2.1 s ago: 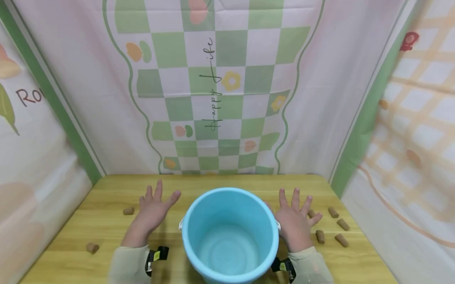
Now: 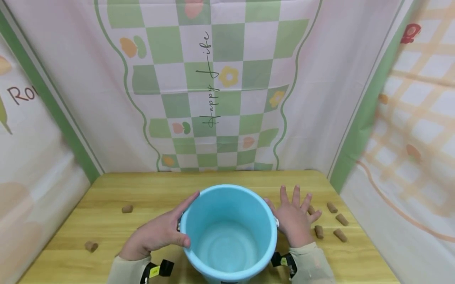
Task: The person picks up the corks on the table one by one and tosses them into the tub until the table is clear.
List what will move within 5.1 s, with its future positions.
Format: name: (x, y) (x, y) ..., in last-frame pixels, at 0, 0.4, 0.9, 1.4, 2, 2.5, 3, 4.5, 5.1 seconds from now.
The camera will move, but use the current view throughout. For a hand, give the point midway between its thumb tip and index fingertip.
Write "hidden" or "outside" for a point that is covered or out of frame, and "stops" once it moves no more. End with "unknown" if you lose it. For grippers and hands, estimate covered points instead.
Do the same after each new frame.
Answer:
right hand: (284, 193) (284, 193) (285, 185) (301, 176) (326, 174) (343, 177) (363, 190) (353, 212) (349, 214)

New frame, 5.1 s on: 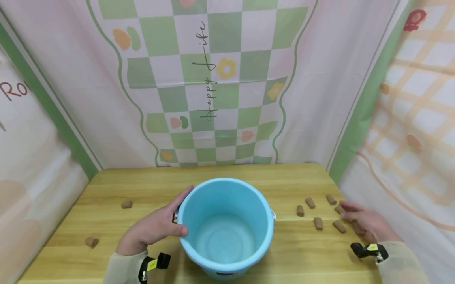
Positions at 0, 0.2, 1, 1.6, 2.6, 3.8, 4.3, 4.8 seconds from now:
brown cork: (341, 211) (341, 211) (341, 211) (341, 208) (341, 208) (343, 188) (327, 173) (306, 169)
right hand: (348, 207) (348, 208) (347, 207) (351, 205) (351, 205) (351, 185) (336, 170) (318, 167)

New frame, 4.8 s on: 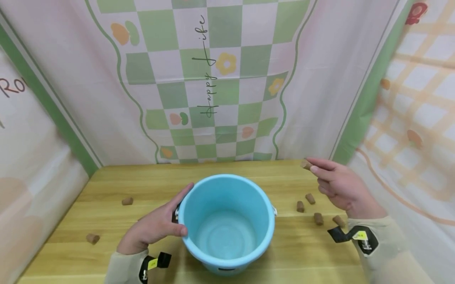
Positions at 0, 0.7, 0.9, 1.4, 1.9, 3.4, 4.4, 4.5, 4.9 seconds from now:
brown cork: (307, 165) (276, 179) (268, 182) (256, 191) (252, 194) (218, 252) stops
right hand: (318, 163) (287, 176) (279, 180) (267, 187) (262, 191) (263, 188) (333, 156) (340, 156) (348, 162)

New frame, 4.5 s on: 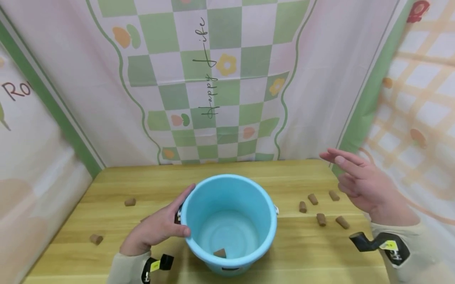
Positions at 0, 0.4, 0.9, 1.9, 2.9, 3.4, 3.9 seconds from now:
right hand: (341, 156) (350, 163) (358, 172) (362, 195) (358, 208) (355, 212) (351, 212)

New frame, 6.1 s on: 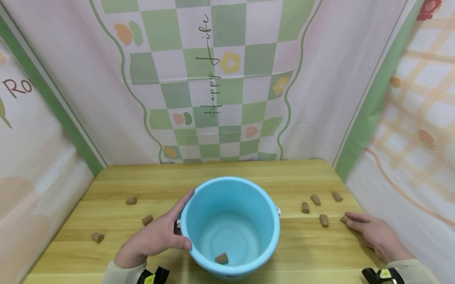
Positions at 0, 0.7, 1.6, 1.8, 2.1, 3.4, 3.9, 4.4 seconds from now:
brown cork: (346, 220) (347, 220) (343, 202) (337, 194) (327, 186) (273, 188) (263, 199) (257, 203)
right hand: (354, 218) (356, 216) (354, 201) (350, 195) (339, 184) (285, 184) (276, 195) (270, 199)

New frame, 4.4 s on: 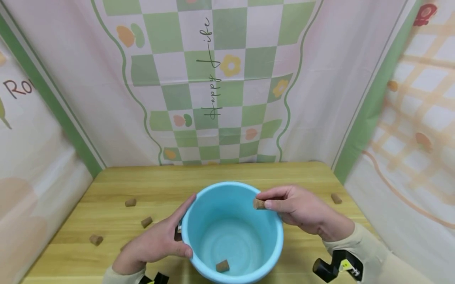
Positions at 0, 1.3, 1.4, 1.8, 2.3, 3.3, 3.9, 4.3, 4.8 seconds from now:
brown cork: (259, 204) (233, 239) stops
right hand: (270, 201) (280, 193) (286, 189) (315, 176) (335, 175) (357, 193) (355, 195) (353, 195) (346, 195)

